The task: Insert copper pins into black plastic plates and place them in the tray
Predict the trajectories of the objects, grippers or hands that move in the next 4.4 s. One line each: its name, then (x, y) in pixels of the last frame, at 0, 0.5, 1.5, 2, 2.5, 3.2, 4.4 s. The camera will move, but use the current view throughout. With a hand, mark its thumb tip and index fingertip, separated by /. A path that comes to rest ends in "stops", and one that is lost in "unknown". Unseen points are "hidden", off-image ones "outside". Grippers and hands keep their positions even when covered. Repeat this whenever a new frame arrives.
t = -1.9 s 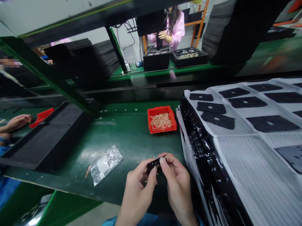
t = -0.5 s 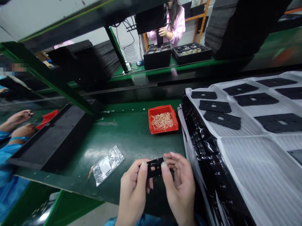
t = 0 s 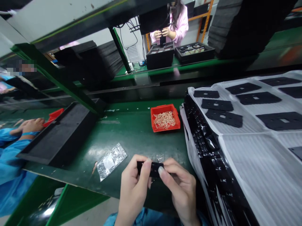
black plastic plate: (151, 169) (147, 170) (146, 176) (150, 175) (145, 174) (145, 175) (151, 175)
left hand: (149, 158)/(149, 168) (154, 162)/(147, 169) (143, 159)/(145, 171) (147, 160)/(147, 172) (142, 158)/(142, 171) (150, 166)/(145, 171) (146, 172)/(153, 176)
right hand: (161, 170)/(159, 180) (157, 174)/(156, 184) (157, 168)/(153, 163) (161, 168)/(158, 171) (158, 165)/(154, 172) (160, 169)/(156, 178) (162, 170)/(157, 177)

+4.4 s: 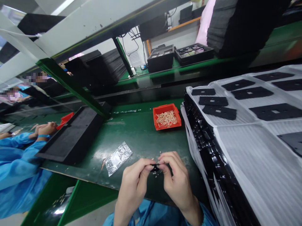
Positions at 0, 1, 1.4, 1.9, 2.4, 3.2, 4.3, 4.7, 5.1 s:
black plastic plate: (155, 166) (163, 184) (169, 187) (165, 186) (169, 189) (175, 183) (175, 197) (171, 180) (179, 192)
left hand: (150, 163)/(157, 167) (156, 198)/(160, 189) (170, 198)/(171, 192) (169, 206)/(169, 196) (171, 204)/(173, 194) (172, 191)/(179, 189) (178, 221)/(179, 203) (160, 180)/(167, 183) (175, 196)/(180, 199)
right hand: (164, 162)/(160, 168) (173, 180)/(166, 183) (182, 178)/(172, 185) (182, 192)/(176, 188) (184, 186)/(175, 189) (188, 180)/(180, 189) (191, 203)/(182, 200) (182, 177)/(178, 187) (196, 185)/(189, 194)

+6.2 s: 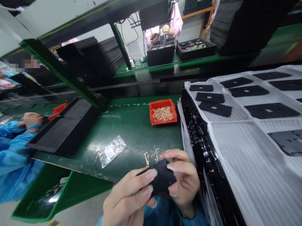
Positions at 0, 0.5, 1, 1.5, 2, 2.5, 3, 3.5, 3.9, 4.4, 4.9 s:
black plastic plate: (159, 178) (158, 179) (161, 180) (163, 173) (159, 164) (131, 93) hidden hidden hidden hidden hidden
thin copper pin strip: (148, 158) (148, 158) (148, 158) (148, 158) (148, 158) (148, 158) (148, 158) (146, 160) (145, 156) (137, 160) (139, 160)
left hand: (151, 191)/(151, 192) (150, 196)/(151, 195) (156, 195)/(153, 191) (154, 174)/(162, 178) (152, 160)/(157, 165) (136, 97)/(134, 101) (154, 94)/(151, 90) (145, 158)/(150, 162) (145, 151)/(145, 155) (141, 150)/(140, 154) (141, 155)/(137, 160)
right hand: (173, 188)/(169, 169) (173, 187)/(168, 172) (177, 185)/(172, 180) (176, 166)/(170, 176) (168, 153)/(165, 163) (164, 149)/(154, 156) (165, 147)/(160, 156) (170, 146)/(165, 158) (169, 147)/(163, 157) (148, 156)/(143, 166) (146, 159)/(141, 168)

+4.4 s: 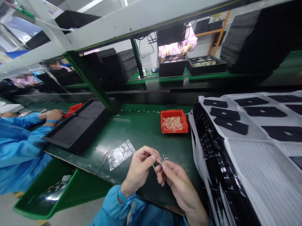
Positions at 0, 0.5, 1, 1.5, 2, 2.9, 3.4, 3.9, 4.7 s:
black plastic plate: (297, 162) (297, 162) (297, 162) (297, 162) (297, 162) (297, 162) outside (147, 140) (164, 161)
thin copper pin strip: (155, 166) (157, 165) (157, 165) (157, 159) (154, 150) (168, 159) (174, 156) (180, 154) (172, 153)
left hand: (156, 156)/(152, 160) (157, 161)/(150, 166) (158, 163)/(152, 169) (149, 161)/(152, 160) (107, 144)/(115, 147) (149, 167)/(160, 144) outside (164, 147)/(155, 136) (167, 162)/(169, 155)
right hand: (163, 163)/(155, 172) (161, 166)/(154, 175) (160, 168)/(154, 176) (161, 164)/(157, 168) (158, 157)/(153, 155) (169, 153)/(162, 160) unknown

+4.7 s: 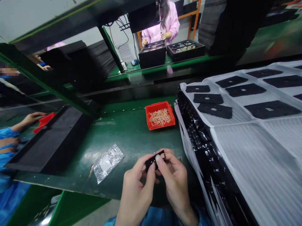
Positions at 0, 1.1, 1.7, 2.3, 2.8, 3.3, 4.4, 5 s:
black plastic plate: (155, 161) (155, 162) (155, 164) (145, 165) (141, 168) (143, 168) (141, 177) (160, 187)
left hand: (155, 165)/(157, 156) (156, 164)/(159, 157) (148, 159)/(153, 161) (136, 159)/(143, 163) (139, 160)/(140, 169) (143, 157)/(140, 173) (139, 168)/(139, 183) (156, 196)/(160, 196)
right hand: (159, 157)/(155, 162) (160, 157)/(157, 162) (158, 165)/(156, 163) (159, 164)/(156, 167) (157, 174)/(154, 178) (157, 177)/(153, 183) (158, 176)/(151, 171) (173, 183)/(165, 194)

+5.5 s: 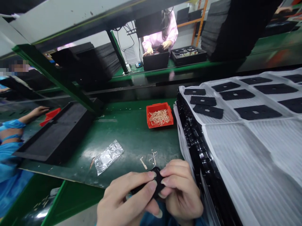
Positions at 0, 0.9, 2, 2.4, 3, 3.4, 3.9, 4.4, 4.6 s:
black plastic plate: (151, 183) (155, 191) (160, 181) (139, 95) hidden hidden hidden hidden hidden
thin copper pin strip: (143, 163) (143, 163) (143, 163) (143, 163) (143, 164) (146, 166) (140, 155) stops
left hand: (145, 186)/(152, 187) (160, 203)/(159, 196) (146, 183)/(154, 191) (138, 90)/(135, 90) (142, 158)/(141, 155) (146, 173)/(151, 175) (137, 151)/(142, 151) (136, 152)/(141, 152) (137, 152)/(138, 154)
right hand: (167, 187)/(162, 186) (173, 196)/(171, 187) (170, 169)/(166, 183) (142, 160)/(143, 164) (163, 153)/(159, 163) (166, 151)/(162, 163) (145, 164)/(138, 163) (144, 166)/(137, 166) (144, 167)/(137, 169)

